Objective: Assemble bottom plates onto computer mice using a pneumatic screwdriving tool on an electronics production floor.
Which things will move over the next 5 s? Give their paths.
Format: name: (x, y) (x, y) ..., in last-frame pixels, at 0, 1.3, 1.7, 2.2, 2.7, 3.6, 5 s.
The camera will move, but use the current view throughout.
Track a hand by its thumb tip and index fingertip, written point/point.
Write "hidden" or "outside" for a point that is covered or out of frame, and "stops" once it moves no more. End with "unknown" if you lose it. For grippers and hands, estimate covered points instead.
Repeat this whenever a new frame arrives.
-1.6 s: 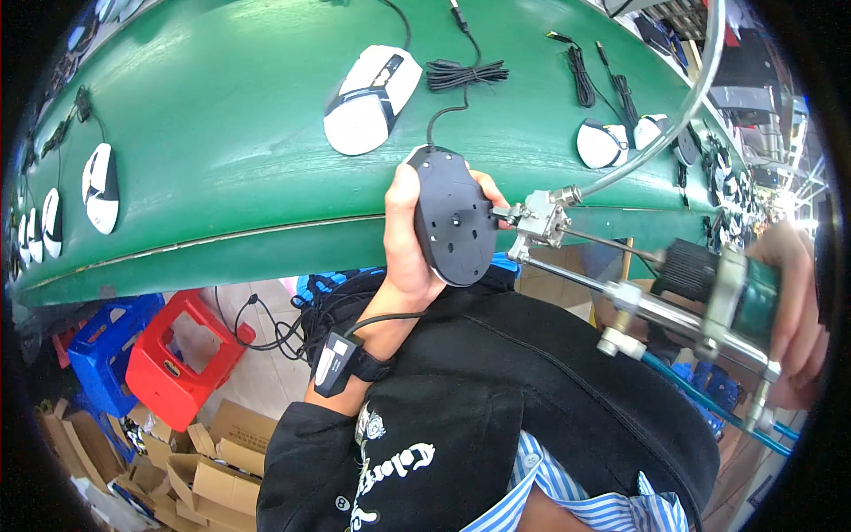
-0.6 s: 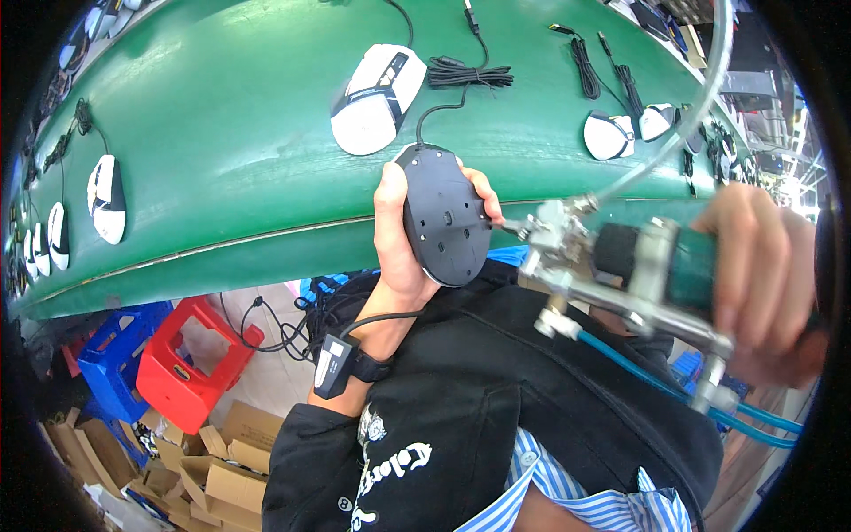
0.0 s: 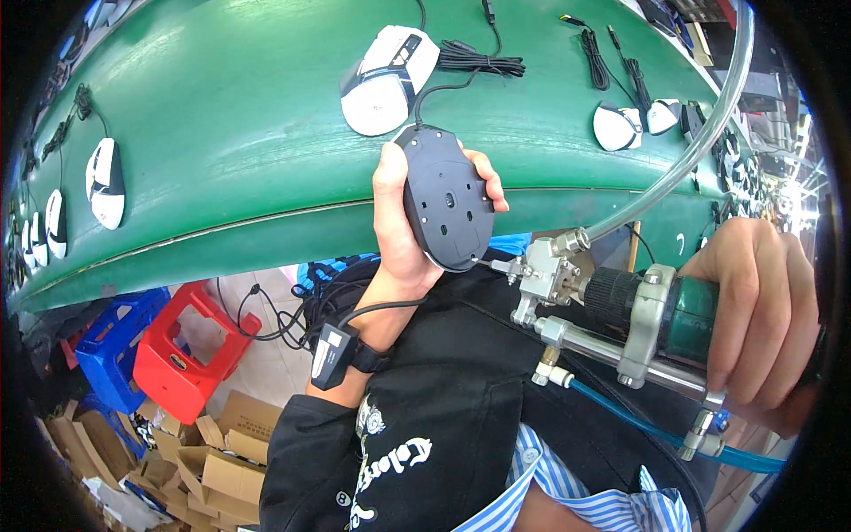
pneumatic screwdriver: (641, 306) hidden (688, 97) (651, 81) (719, 100) (750, 182) (648, 178)
white and black wired mouse: (445, 198) (614, 58) stops
white and black wired mouse: (388, 81) (409, 103) (436, 151) (437, 154) (427, 157) (416, 148) (379, 150)
left hand: (374, 146)/(467, 149) (438, 103)/(425, 50) (397, 105)/(460, 102) (408, 111)/(457, 110) (393, 112)/(441, 110) (379, 104)/(446, 101) (340, 105)/(397, 93)

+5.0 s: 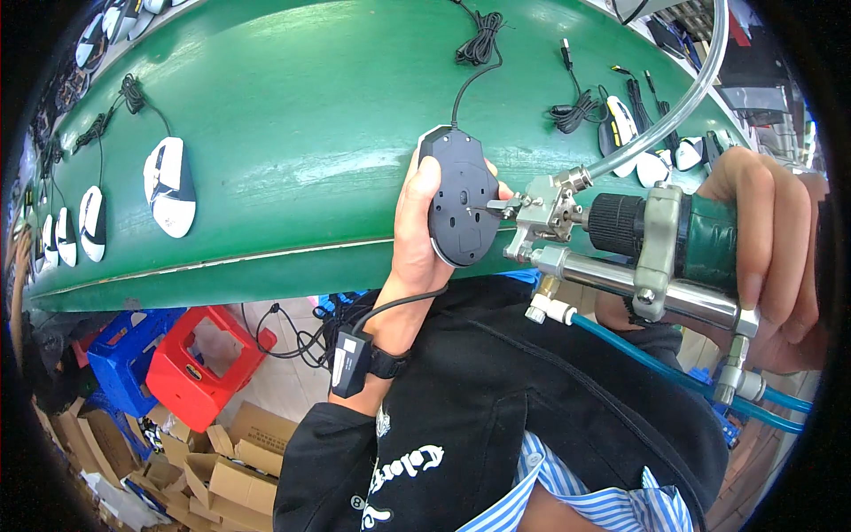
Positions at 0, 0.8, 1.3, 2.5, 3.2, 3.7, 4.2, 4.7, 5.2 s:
pneumatic screwdriver: (652, 229) (734, 270) (713, 279) (755, 288) (750, 253) (744, 277) (756, 289) (769, 304) (768, 275)
white and black wired mouse: (460, 197) (494, 190) stops
left hand: (429, 155)/(465, 145) (467, 204)/(490, 198) (472, 212)/(494, 236) (481, 307)/(501, 293) outside unknown

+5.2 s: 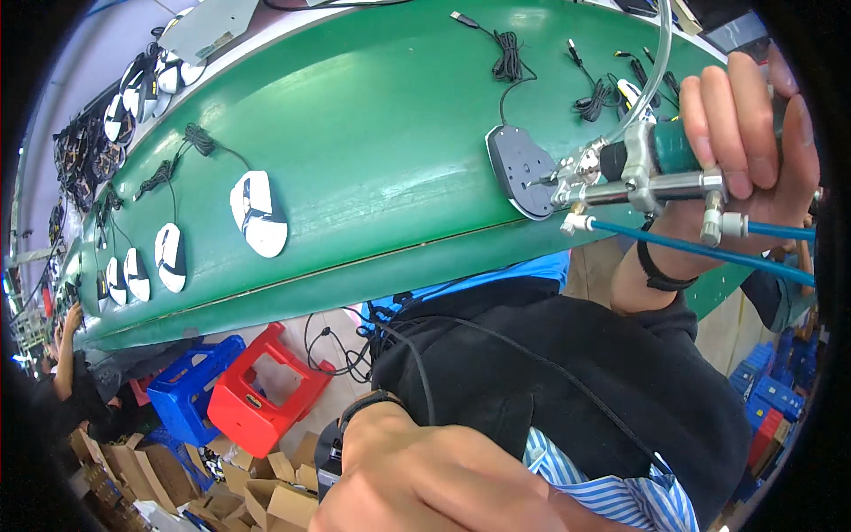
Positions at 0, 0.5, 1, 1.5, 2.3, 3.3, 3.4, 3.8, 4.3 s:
pneumatic screwdriver: (636, 156) (676, 140) (701, 179) (659, 188) (684, 194) (688, 229) (687, 224) (676, 231) hidden
white and black wired mouse: (523, 172) (521, 174) (474, 186) (449, 206) (456, 202) (449, 212) (455, 209) (451, 209) (432, 215)
left hand: outside (506, 158)/(468, 147) (452, 154)/(460, 146) (392, 171)/(458, 159) (389, 166)/(460, 150) (383, 171)/(464, 151) (380, 173)/(461, 153) (391, 165)/(455, 159) (363, 176)/(440, 159)

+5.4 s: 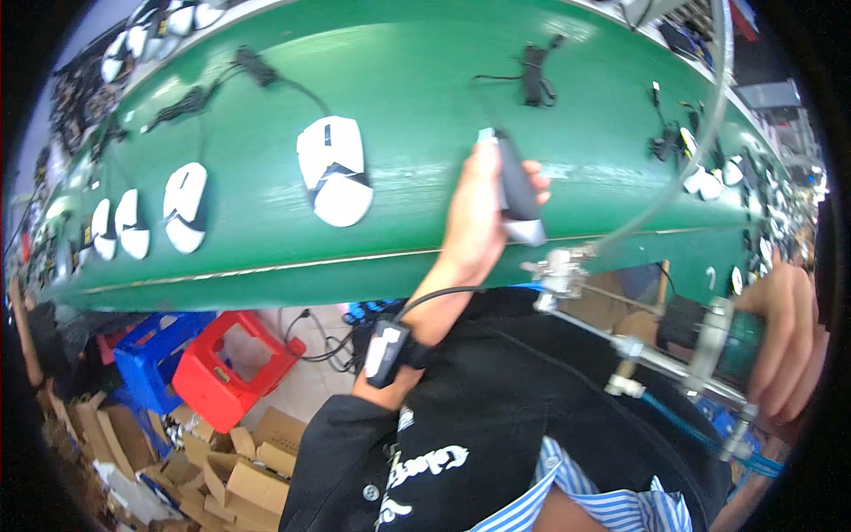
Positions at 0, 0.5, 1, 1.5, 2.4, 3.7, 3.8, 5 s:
pneumatic screwdriver: (707, 332) (693, 291) (685, 242) (636, 209) (744, 259) (665, 327) (671, 366) (609, 254)
white and black wired mouse: (513, 186) (565, 119) stops
white and black wired mouse: (335, 170) (335, 164) (431, 245) (412, 239) (407, 244) (350, 245) (369, 239) (368, 244)
left hand: (496, 151)/(523, 148) (371, 180)/(314, 133) (363, 230)/(440, 172) (385, 217)/(441, 174) (387, 224)/(447, 190) (360, 203)/(421, 175) (356, 205)/(416, 176) (376, 219)/(391, 179)
right hand: (790, 392)/(782, 419) (774, 347)/(773, 359) unknown

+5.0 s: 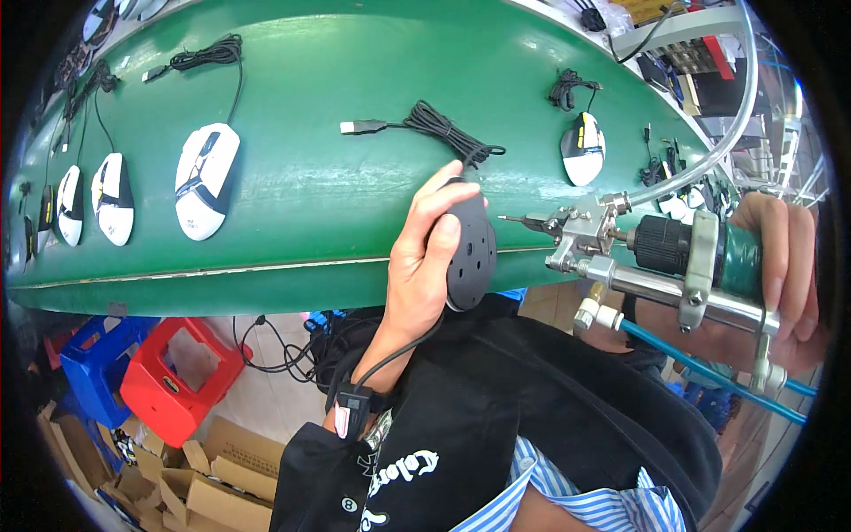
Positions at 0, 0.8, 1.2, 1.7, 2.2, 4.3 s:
pneumatic screwdriver: (698, 250) (682, 283) (693, 279) (690, 289) (671, 315) (681, 330)
white and black wired mouse: (467, 242) (480, 274) (475, 277) (466, 279) (460, 304) (403, 246)
left hand: (455, 219)/(464, 184) (478, 243)/(490, 237) (468, 246)/(485, 242) (467, 254)/(485, 257) (475, 281)/(481, 291) (338, 195)/(423, 180)

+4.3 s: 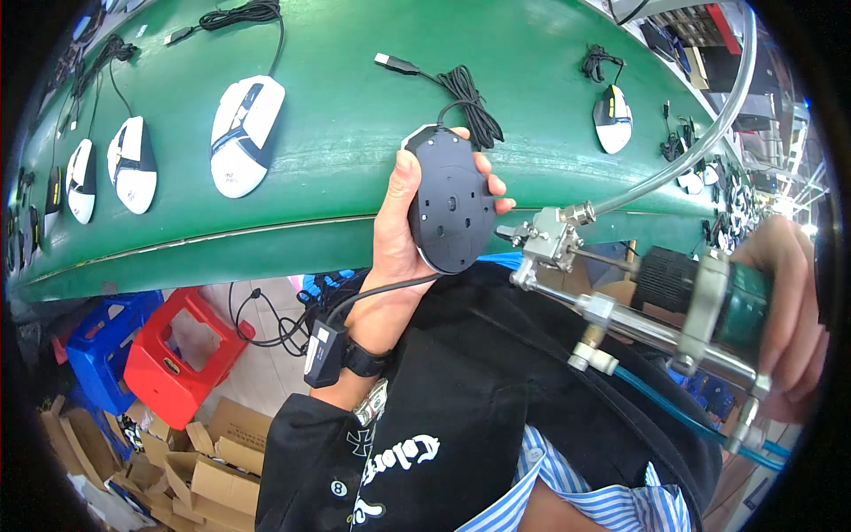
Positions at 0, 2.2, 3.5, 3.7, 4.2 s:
pneumatic screwdriver: (699, 290) (659, 227) (629, 342) (621, 331) (618, 331)
white and black wired mouse: (448, 199) (414, 205) stops
left hand: (384, 148)/(465, 136) (376, 156)/(436, 135) unknown

